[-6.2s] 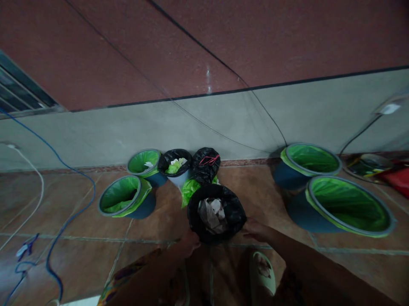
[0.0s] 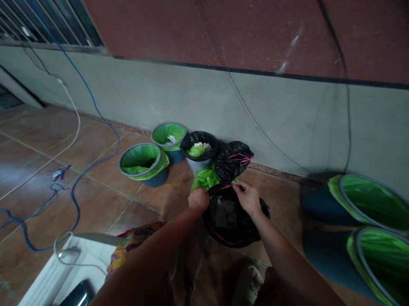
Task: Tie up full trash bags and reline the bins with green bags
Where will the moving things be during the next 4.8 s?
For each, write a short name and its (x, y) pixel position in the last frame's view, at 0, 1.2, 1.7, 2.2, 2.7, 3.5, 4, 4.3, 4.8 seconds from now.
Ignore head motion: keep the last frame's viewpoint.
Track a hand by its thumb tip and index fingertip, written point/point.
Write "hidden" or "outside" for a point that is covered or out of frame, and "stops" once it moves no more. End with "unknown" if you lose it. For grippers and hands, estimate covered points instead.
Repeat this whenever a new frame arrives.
black trash bag with red drawstring: (233, 216) (231, 217) (234, 216) (234, 217) (233, 216) (232, 216) (233, 221) (236, 226) (235, 220)
left hand: (206, 195)/(206, 196) (210, 199)/(211, 200) (211, 203)/(212, 204) (210, 203)/(212, 204) (211, 203)/(212, 204) (211, 204)/(212, 205) (223, 205)/(230, 202) (237, 216)/(237, 209) (222, 198)/(226, 203)
right hand: (235, 185)/(233, 186) (226, 207)/(225, 206) (232, 245)/(231, 245) (239, 249)/(235, 244) (242, 257)/(231, 239) (237, 232)/(240, 236) (236, 196)/(235, 199) (236, 192)/(235, 194) (250, 199)/(247, 193)

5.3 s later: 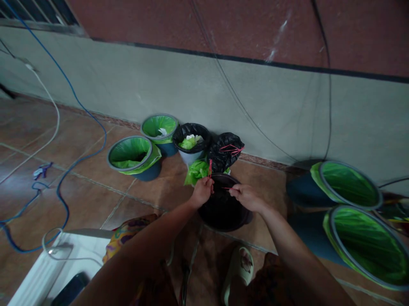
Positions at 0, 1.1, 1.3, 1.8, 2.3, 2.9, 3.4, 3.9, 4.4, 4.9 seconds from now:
left hand: (212, 180)/(215, 186) (222, 185)/(225, 192) (220, 184)/(224, 191) (219, 191)/(222, 190) (216, 191)/(219, 189) (217, 190)/(217, 189) (212, 190)/(212, 191) (216, 192)/(214, 190) (213, 191)/(214, 198) (222, 206)/(217, 216)
right hand: (231, 191)/(233, 199) (227, 175)/(224, 172) (225, 189)/(220, 181) (226, 189)/(224, 193) (219, 193)/(212, 193) (216, 186)/(214, 187) (219, 182)/(219, 181) (220, 183)/(218, 181) (220, 184)/(219, 183) (223, 184)/(221, 182)

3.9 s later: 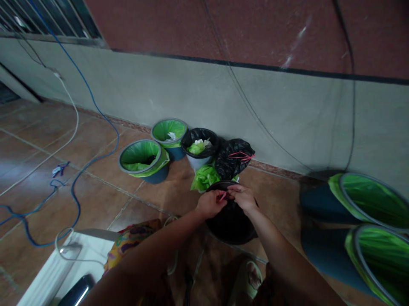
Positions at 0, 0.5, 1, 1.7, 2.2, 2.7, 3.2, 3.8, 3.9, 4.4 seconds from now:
left hand: (224, 201)/(223, 198) (223, 200)/(223, 207) (232, 218)/(226, 229) (230, 176)/(228, 188) (224, 197)/(228, 197) (222, 187)/(225, 191) (231, 201)/(233, 206) (228, 192)/(229, 196) (227, 192)/(229, 195) (224, 201)/(229, 201)
right hand: (229, 191)/(228, 189) (229, 192)/(227, 191) (232, 192)/(230, 190) (220, 200)/(218, 201) (225, 188)/(226, 197) (239, 184)/(238, 186) (230, 188)/(230, 175) (232, 192)/(231, 199) (232, 192)/(232, 201) (236, 201)/(231, 203)

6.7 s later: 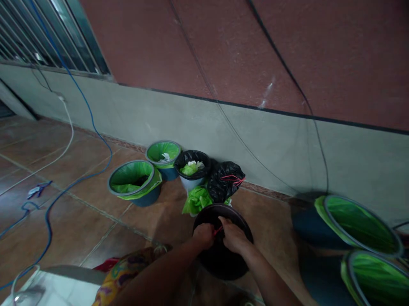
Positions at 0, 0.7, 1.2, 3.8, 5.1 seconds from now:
black trash bag with red drawstring: (222, 247) (223, 245) (224, 244) (227, 167) (222, 165)
left hand: (215, 238)/(216, 235) (213, 227)/(218, 230) (229, 221)/(232, 221) unknown
right hand: (229, 239)/(219, 220) (221, 233)/(217, 226) (231, 226)/(221, 219) (219, 168)/(229, 162) unknown

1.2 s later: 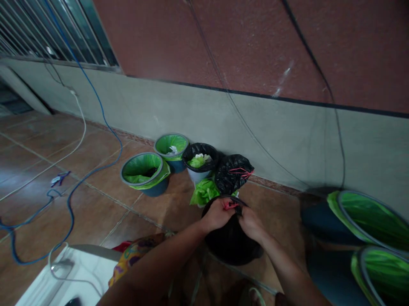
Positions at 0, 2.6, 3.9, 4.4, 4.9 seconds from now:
black trash bag with red drawstring: (233, 231) (235, 159) (230, 157) stops
green plastic bag: hidden (204, 187) hidden (218, 163) (249, 170)
right hand: (239, 216)/(229, 209) (227, 160)/(237, 154) unknown

